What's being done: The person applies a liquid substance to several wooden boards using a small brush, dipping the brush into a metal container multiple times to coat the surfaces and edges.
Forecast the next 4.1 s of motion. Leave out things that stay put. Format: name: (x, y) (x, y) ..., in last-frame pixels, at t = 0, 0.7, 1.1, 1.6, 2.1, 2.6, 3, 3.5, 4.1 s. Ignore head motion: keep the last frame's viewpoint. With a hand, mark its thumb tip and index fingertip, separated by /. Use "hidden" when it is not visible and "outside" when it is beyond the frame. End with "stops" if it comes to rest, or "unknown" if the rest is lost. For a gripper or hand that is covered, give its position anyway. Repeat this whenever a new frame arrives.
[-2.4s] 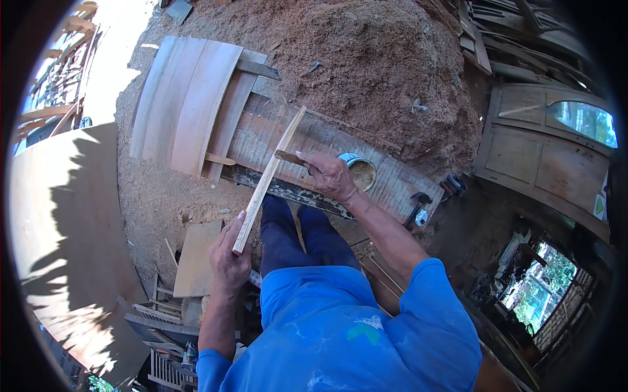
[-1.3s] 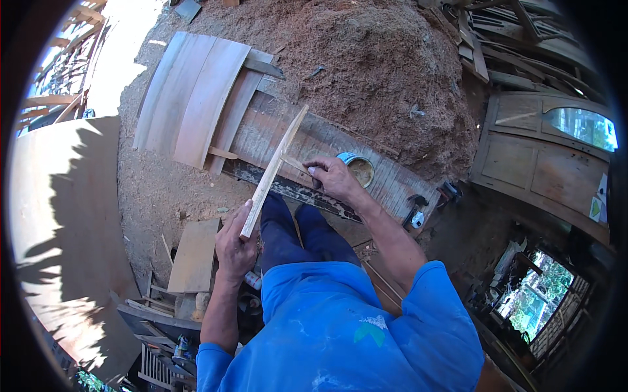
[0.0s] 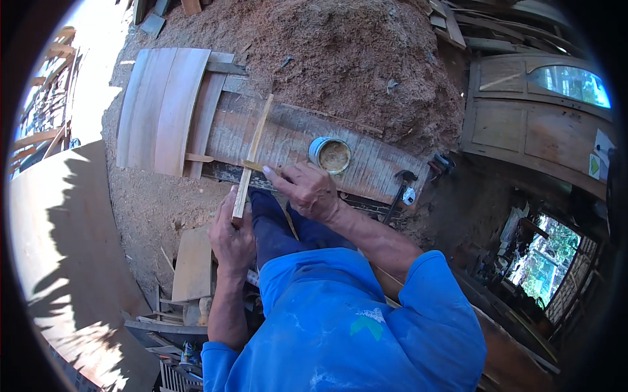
long light wooden board: (252, 157) (297, 189) (305, 186) (308, 186) (307, 182) (310, 183) stops
small wooden glue spreader: (259, 168) (350, 164) (340, 161) (331, 157) (343, 168) (327, 166) (330, 158) (320, 180) (323, 171)
left hand: (246, 207)/(236, 189) (279, 238)/(276, 216) (284, 238)/(286, 213) (289, 237)/(291, 210) (293, 228)/(289, 206) (297, 228)/(293, 206) (293, 226)/(288, 205) (298, 222)/(290, 207) (300, 225)/(294, 211)
right hand: (284, 182)/(270, 168) (361, 169)/(364, 166) (354, 166)/(354, 166) (342, 162)/(342, 161) (354, 171)/(355, 170) (336, 172)/(338, 170) (335, 168)/(336, 168) (337, 199)/(330, 185) (341, 180)/(336, 170)

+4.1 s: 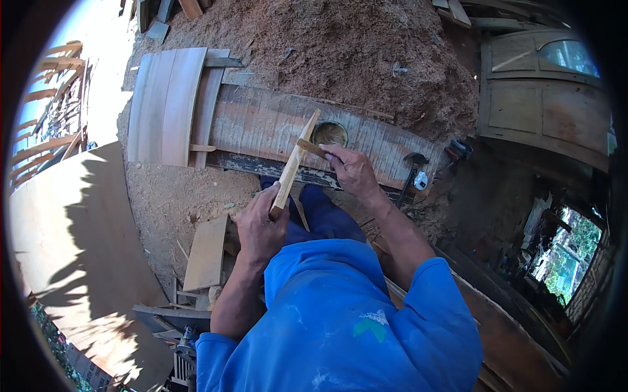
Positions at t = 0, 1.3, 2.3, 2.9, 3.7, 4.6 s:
long light wooden board: (294, 162) (308, 161) (240, 146) (226, 102) (219, 103) (212, 104)
small wooden glue spreader: (313, 149) (334, 169) (313, 133) (257, 92) (243, 110) (232, 114)
left hand: (285, 202)/(278, 187) (306, 202)/(299, 181) (205, 199)/(204, 192) (173, 160)/(172, 157) (184, 114)/(190, 99) (182, 116)/(188, 100)
right hand: (332, 157)/(326, 147) (351, 192)/(342, 174) (294, 146)/(297, 138) (242, 102)/(249, 93) (232, 118)/(240, 110) (221, 120)/(236, 113)

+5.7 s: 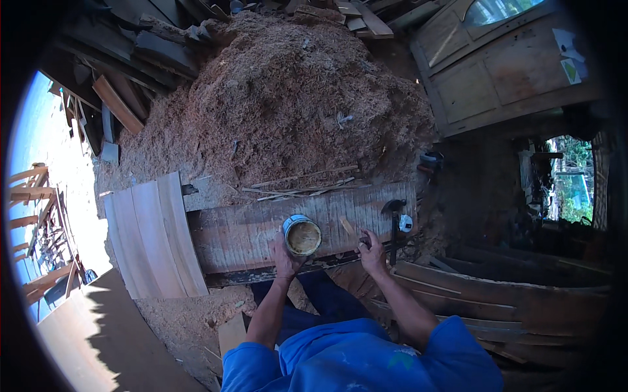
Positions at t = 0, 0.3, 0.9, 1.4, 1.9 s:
small wooden glue spreader: (351, 231) (366, 238) (336, 182) (335, 211) (341, 213)
blue and white metal glue can: (301, 235) (299, 235) (297, 222) (299, 221) (302, 226)
left hand: (311, 253)/(286, 227) (309, 249)/(279, 226) (313, 239)/(275, 214) (315, 237)/(278, 206) (317, 240)/(286, 211)
right hand: (362, 243)/(363, 228) (380, 231)/(370, 223) (354, 181)/(353, 173) (348, 208)/(348, 203) (356, 214)/(355, 211)

